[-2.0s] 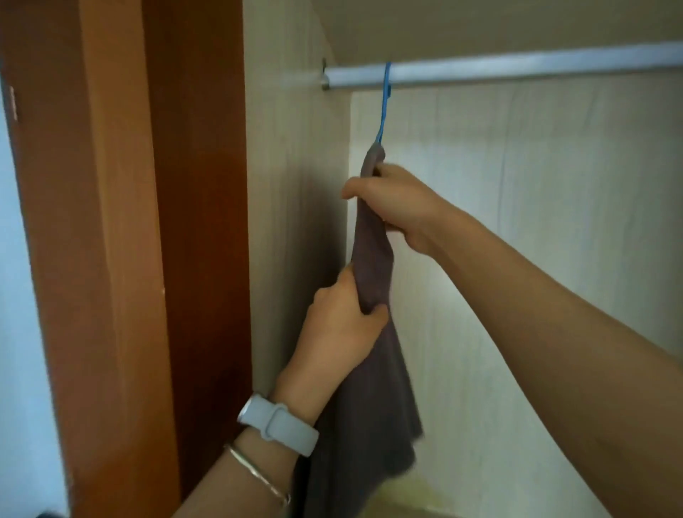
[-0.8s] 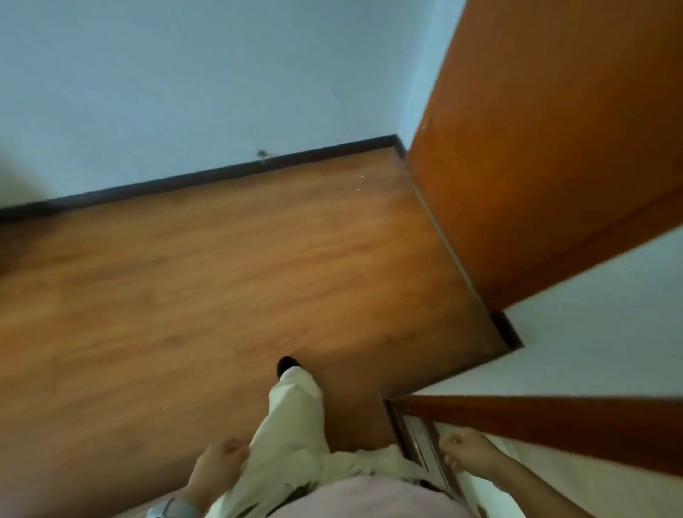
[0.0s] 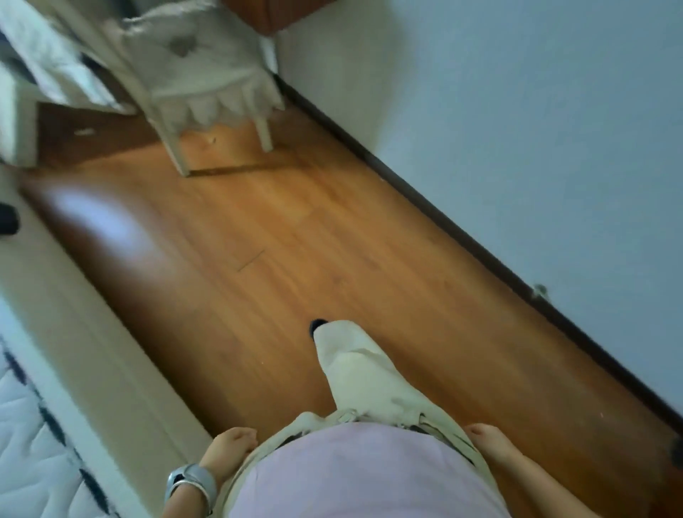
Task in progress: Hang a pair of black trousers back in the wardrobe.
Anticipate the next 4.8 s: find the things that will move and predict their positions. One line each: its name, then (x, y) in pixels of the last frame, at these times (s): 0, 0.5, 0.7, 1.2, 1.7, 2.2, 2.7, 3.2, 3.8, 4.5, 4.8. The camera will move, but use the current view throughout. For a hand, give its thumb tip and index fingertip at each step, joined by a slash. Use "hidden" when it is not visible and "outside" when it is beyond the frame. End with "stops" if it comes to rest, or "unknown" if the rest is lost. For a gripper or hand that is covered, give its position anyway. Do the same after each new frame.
black drawstring trousers on a purple hanger: (7, 219) (7, 219) (7, 219) (7, 219) (7, 219) (7, 219) (7, 219) (7, 219) outside outside outside
left hand: (252, 442)/(255, 445) (166, 337)/(174, 340) (117, 308)/(129, 314) outside outside outside outside outside outside outside unknown
right hand: (463, 433)/(460, 445) (281, 172)/(280, 180) (231, 161)/(230, 168) (113, 95)/(119, 105) outside outside outside outside outside outside outside

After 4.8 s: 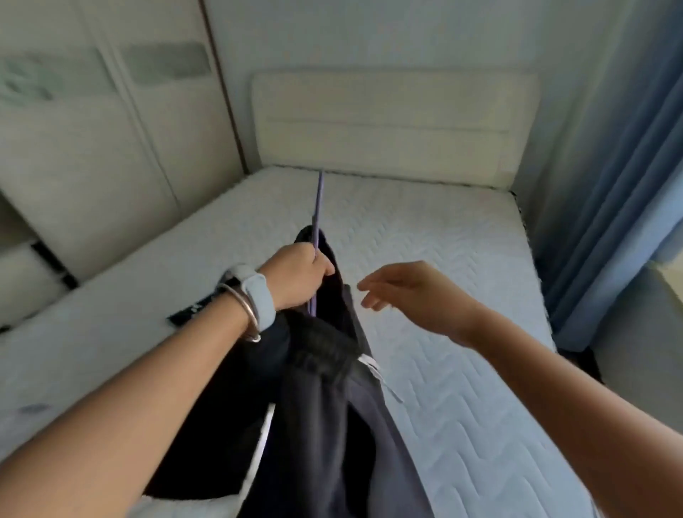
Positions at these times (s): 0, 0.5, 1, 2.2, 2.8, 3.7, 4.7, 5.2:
black drawstring trousers on a purple hanger: (336, 427) outside outside outside outside outside outside outside
right hand: (367, 288)/(354, 296) outside unknown

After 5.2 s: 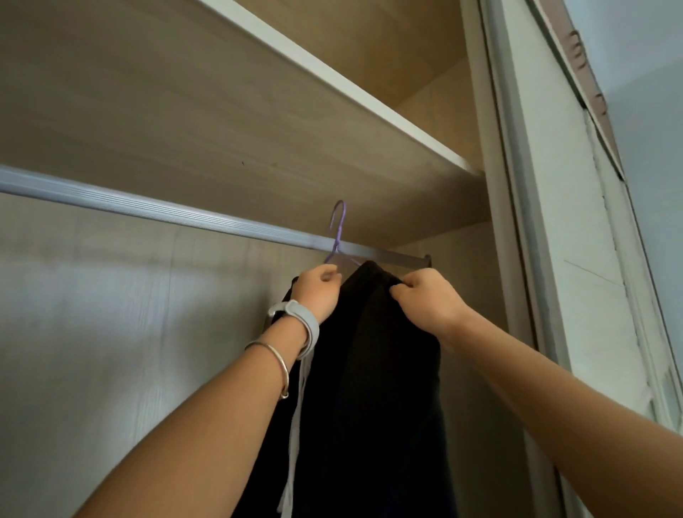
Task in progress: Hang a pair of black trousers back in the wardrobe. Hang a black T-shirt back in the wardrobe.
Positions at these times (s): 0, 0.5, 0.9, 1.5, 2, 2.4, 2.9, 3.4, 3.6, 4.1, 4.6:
black drawstring trousers on a purple hanger: (363, 417) (381, 434) (383, 487) stops
left hand: (339, 274)/(344, 270) (359, 324)/(359, 326) (376, 423)/(360, 382) outside unknown
right hand: (395, 286)/(393, 310) (403, 314)/(406, 335) (426, 395)/(434, 390) outside unknown

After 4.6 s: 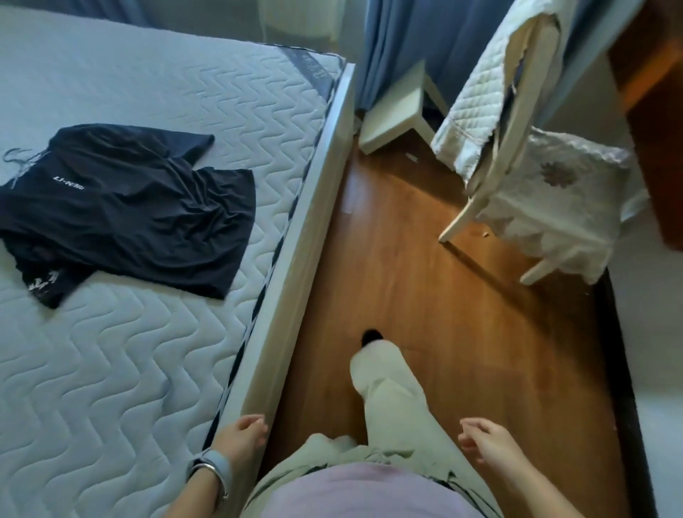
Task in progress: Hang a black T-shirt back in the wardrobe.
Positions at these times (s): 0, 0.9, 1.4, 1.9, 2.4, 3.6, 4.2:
black Li-Ning T-shirt on a blue hanger: (123, 214) (123, 214) (123, 214) (123, 214) (116, 200) outside outside
left hand: (260, 427)/(265, 425) (252, 295)/(255, 292) (128, 193)/(117, 198) (106, 190)/(97, 204) (103, 190)/(95, 202) outside unknown
right hand: (467, 429)/(459, 430) (358, 194)/(354, 191) (192, 133)/(196, 142) (67, 149)/(59, 141) (61, 145)/(67, 148) outside unknown

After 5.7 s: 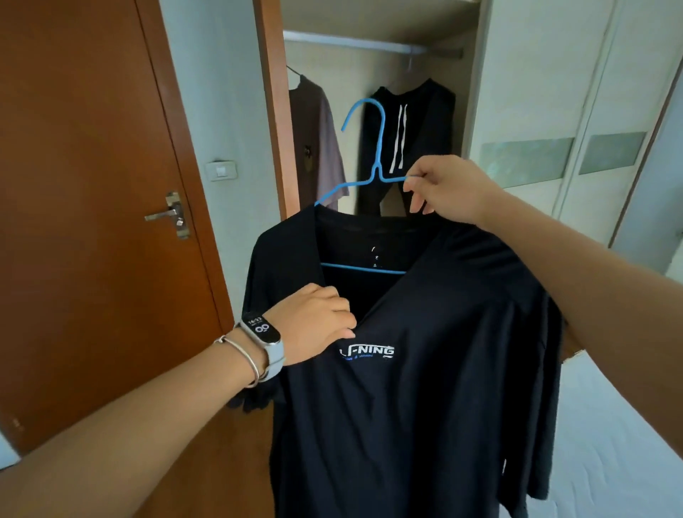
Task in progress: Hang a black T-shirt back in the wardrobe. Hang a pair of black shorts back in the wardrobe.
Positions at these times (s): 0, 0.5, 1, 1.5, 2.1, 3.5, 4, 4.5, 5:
black Li-Ning T-shirt on a blue hanger: (406, 390) (371, 291) (376, 243) (408, 202) (376, 145) (349, 177) hidden hidden hidden
left hand: (354, 330)/(343, 339) (352, 147)/(357, 144) (375, 136)/(380, 144) (400, 118)/(401, 122) (390, 105)/(381, 92) (358, 265)/(358, 268) (390, 408)/(389, 408) (355, 492)/(356, 491) outside
right hand: (407, 177)/(401, 189) (379, 160)/(375, 168) (391, 159)/(391, 160) (425, 144)/(425, 156) (383, 69)/(380, 75) (375, 253)/(381, 251) (379, 319)/(382, 320) (300, 371)/(306, 374) (189, 441)/(195, 437)

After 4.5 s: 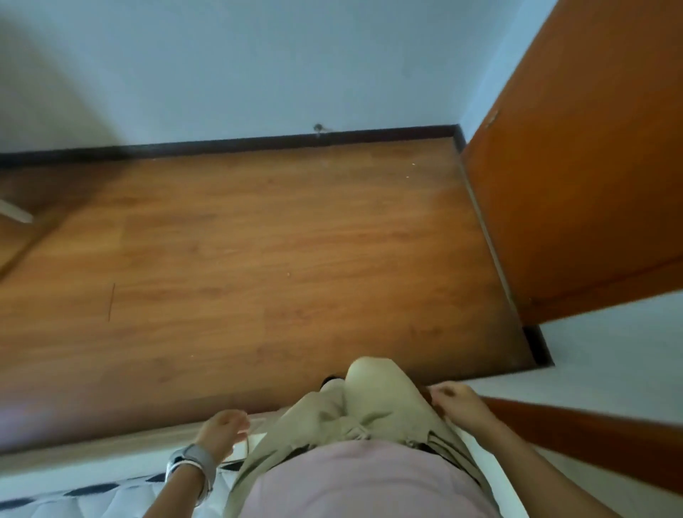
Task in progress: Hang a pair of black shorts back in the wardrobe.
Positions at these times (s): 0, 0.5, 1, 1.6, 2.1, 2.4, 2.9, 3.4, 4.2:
left hand: (243, 421)/(248, 423) (223, 334)/(230, 338) (170, 374)/(182, 380) outside outside outside outside outside outside
right hand: (434, 395)/(428, 405) (376, 240)/(377, 246) (202, 194)/(206, 201) outside outside outside outside outside outside

